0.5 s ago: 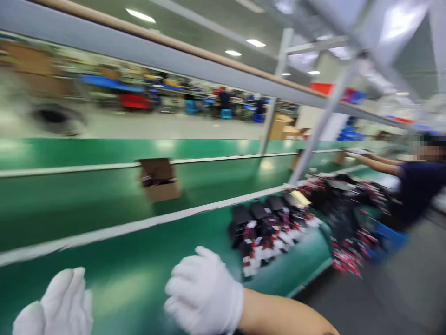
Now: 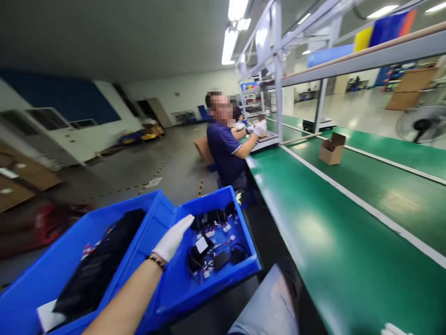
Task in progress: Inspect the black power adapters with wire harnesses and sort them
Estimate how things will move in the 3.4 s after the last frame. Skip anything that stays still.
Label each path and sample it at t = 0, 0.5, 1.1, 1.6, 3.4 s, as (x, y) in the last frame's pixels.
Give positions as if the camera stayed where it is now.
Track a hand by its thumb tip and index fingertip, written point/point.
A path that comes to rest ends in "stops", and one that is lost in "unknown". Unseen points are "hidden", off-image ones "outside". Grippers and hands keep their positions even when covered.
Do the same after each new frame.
black power adapter with wire harness: (220, 261) (213, 244) (206, 220) (215, 233) (316, 266)
left hand: (193, 220)/(195, 215) (221, 260)/(219, 245) (219, 232)/(221, 231) (224, 224)/(237, 242) (298, 249)/(309, 252)

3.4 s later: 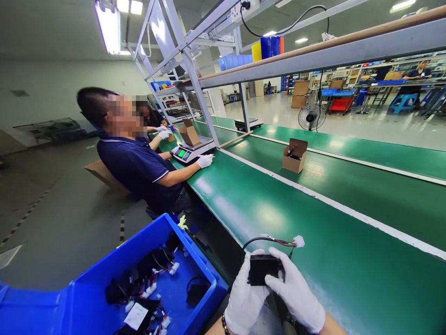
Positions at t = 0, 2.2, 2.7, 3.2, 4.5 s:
black power adapter with wire harness: (264, 270) hidden (331, 261) stops
black power adapter with wire harness: (196, 293) (184, 287) (213, 277) (247, 276) (254, 275)
left hand: (251, 255)/(261, 252) (177, 298)/(181, 281) (195, 256)/(203, 289) unknown

